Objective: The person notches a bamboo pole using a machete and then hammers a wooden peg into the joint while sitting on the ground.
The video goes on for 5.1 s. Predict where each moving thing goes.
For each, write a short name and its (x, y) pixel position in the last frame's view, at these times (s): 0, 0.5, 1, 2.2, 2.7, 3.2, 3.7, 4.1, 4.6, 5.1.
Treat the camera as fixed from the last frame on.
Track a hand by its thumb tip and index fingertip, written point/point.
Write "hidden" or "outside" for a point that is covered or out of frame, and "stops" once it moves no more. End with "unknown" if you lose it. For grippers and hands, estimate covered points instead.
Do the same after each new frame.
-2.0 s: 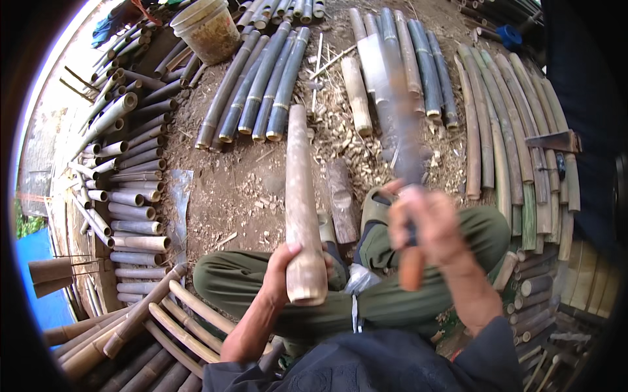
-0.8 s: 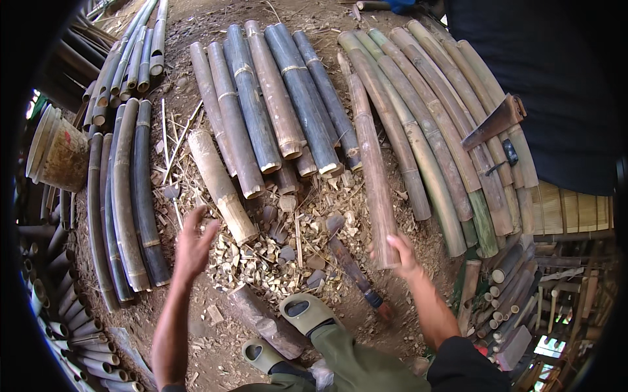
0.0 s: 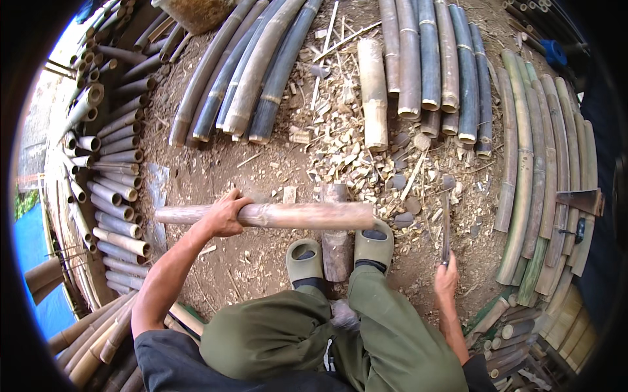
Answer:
machete: (446, 233) (358, 219) (339, 217) (327, 213) (322, 218) (344, 223) (338, 214) (335, 211) (345, 221) (323, 207)
reddish-brown bamboo pole: (267, 216) (252, 225) (250, 222) (247, 225) (248, 226) (252, 215) stops
left hand: (240, 225)/(253, 203) (280, 243)/(283, 218) (280, 240)/(281, 222) (278, 230)/(279, 219) (279, 227)/(280, 215) (259, 227)/(266, 206) (260, 228)/(264, 209) (263, 222)/(263, 205) (262, 214)/(262, 204) (256, 231)/(261, 210)
right hand: (441, 264)/(451, 249) (381, 260)/(387, 241) (362, 246)/(369, 234) (352, 242)/(361, 229) (353, 244)/(361, 233) (366, 250)/(373, 239) (360, 246)/(368, 234) (358, 244)/(367, 233) (362, 245)/(369, 234) (353, 255)/(360, 238)

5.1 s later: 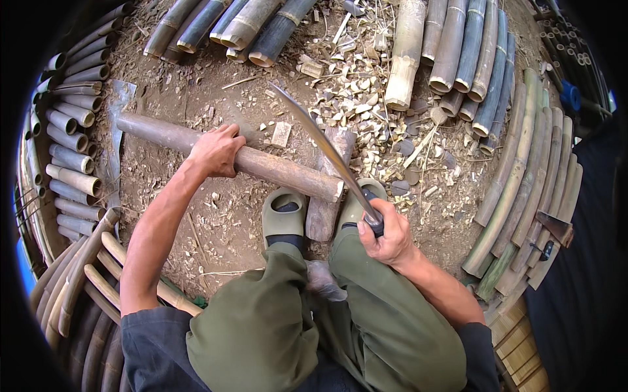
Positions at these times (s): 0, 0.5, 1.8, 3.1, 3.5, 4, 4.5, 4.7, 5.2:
machete: (334, 159) (348, 180) (350, 172) (340, 166) (340, 153) (344, 170) (340, 147) (347, 179) (370, 158)
left hand: (230, 171)/(240, 146) (233, 170)/(241, 149) (234, 178)/(246, 145) (241, 161)/(244, 146) (241, 155)/(244, 144) (234, 169)/(240, 144) (237, 165)/(241, 147) (239, 162)/(242, 144) (215, 163)/(217, 136)
right hand: (358, 222)/(367, 205) (366, 213)/(373, 202) (371, 220)/(380, 206) (361, 214)/(371, 200) (361, 214)/(371, 197) (364, 212)/(374, 198) (360, 216)/(370, 201) (366, 214)/(378, 206) (381, 204)/(387, 195)

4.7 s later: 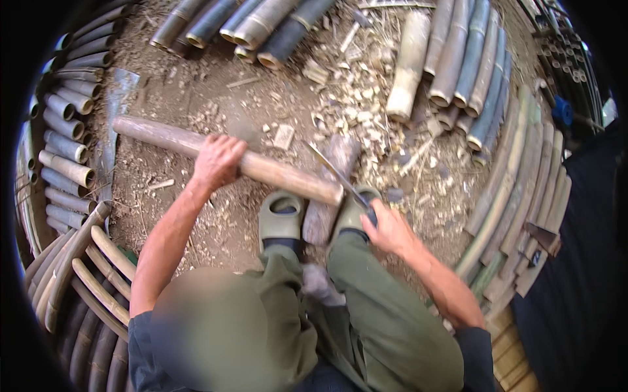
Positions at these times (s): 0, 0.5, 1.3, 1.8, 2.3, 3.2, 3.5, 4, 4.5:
machete: (344, 183) (369, 164) (356, 178) (335, 183) (345, 181) (334, 158) (336, 165) (357, 164) (340, 170)
left hand: (237, 162)/(241, 144) (214, 162)/(217, 135) (175, 117)/(174, 125) (262, 182)/(270, 155) (261, 176)/(271, 152) (262, 172)/(269, 151) (263, 174)/(270, 151) (268, 175)/(273, 152) (253, 183)/(266, 157)
right hand: (362, 218)/(373, 210) (378, 208)/(383, 200) (374, 229)/(383, 214) (361, 229)/(372, 216) (362, 221)/(371, 212) (355, 217)/(365, 203) (353, 216)/(365, 202) (361, 221)/(373, 205) (359, 218)/(368, 202)

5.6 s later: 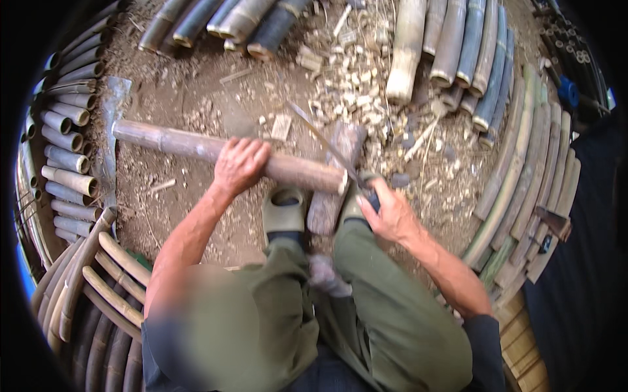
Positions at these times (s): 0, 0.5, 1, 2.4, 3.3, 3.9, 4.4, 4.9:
machete: (337, 157) (347, 169) (350, 171) (360, 168) (347, 141) (353, 172) stops
reddish-brown bamboo pole: (231, 155) (234, 151) (239, 141) (237, 141) (235, 144) stops
left hand: (261, 160)/(266, 148) (241, 178)/(257, 147) (248, 160)/(258, 139) (255, 145)/(260, 132) (247, 163)/(255, 142) (253, 154)/(262, 137) (249, 170)/(260, 139) (246, 163)/(253, 145)
right hand: (359, 201)/(369, 187) (367, 206)/(377, 199) (370, 208)/(378, 196) (367, 207)/(378, 192) (369, 212)/(379, 193) (371, 211)/(381, 200) stops

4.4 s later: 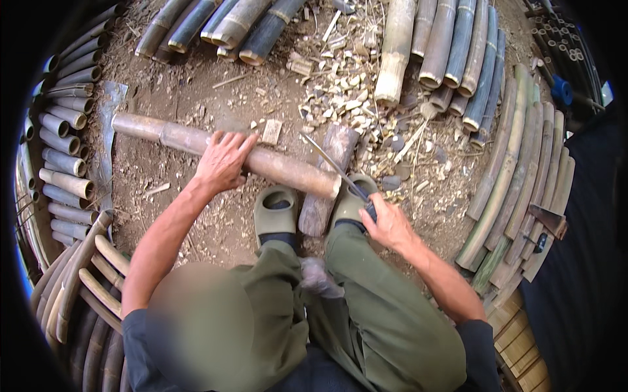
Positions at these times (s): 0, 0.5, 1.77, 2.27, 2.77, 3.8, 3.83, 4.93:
machete: (341, 174) (343, 173) (353, 172) (346, 172) (353, 161) (449, 214) (445, 216) (407, 209)
reddish-brown bamboo pole: (228, 151) (226, 150) (228, 153) (227, 153) (224, 152) (403, 203) (418, 211) (436, 250)
left hand: (241, 171)/(251, 141) (238, 165)/(245, 146) (243, 175)/(250, 146) (242, 166)/(249, 147) (247, 170)/(256, 149) (320, 273)/(316, 232) (333, 280)/(331, 240) (385, 301)/(388, 283)
right hand: (363, 212)/(372, 203) (363, 210)/(371, 199) (370, 209)/(380, 201) (368, 204)/(376, 192) (376, 208)/(382, 199) (427, 243)/(437, 235) (428, 242)/(438, 233) (422, 237)/(427, 237)

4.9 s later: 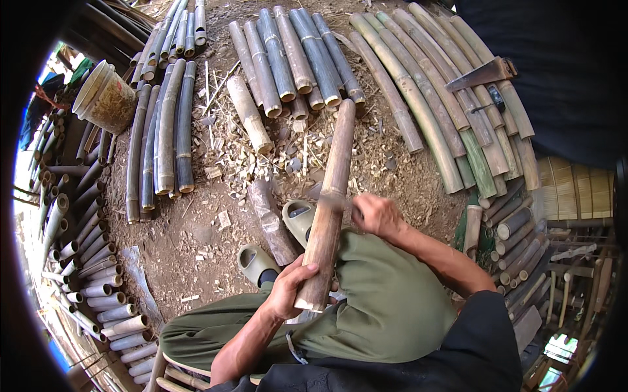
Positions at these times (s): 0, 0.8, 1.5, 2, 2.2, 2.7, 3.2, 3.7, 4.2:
machete: (319, 197) (333, 164) (311, 210) (330, 181) (308, 225) (309, 225) (307, 219) stops
left hand: (313, 263)/(327, 253) (309, 256)/(329, 260) (300, 251)/(328, 258) (290, 248)/(329, 256) (292, 251)/(328, 259) (286, 244)/(328, 252) (291, 247)/(330, 256) stops
right hand: (353, 204)/(359, 201) (353, 203)/(358, 198) (349, 211)/(355, 208) (348, 202)/(355, 201) (346, 211)/(354, 208) (349, 212)/(356, 207) (345, 212)/(353, 210) stops

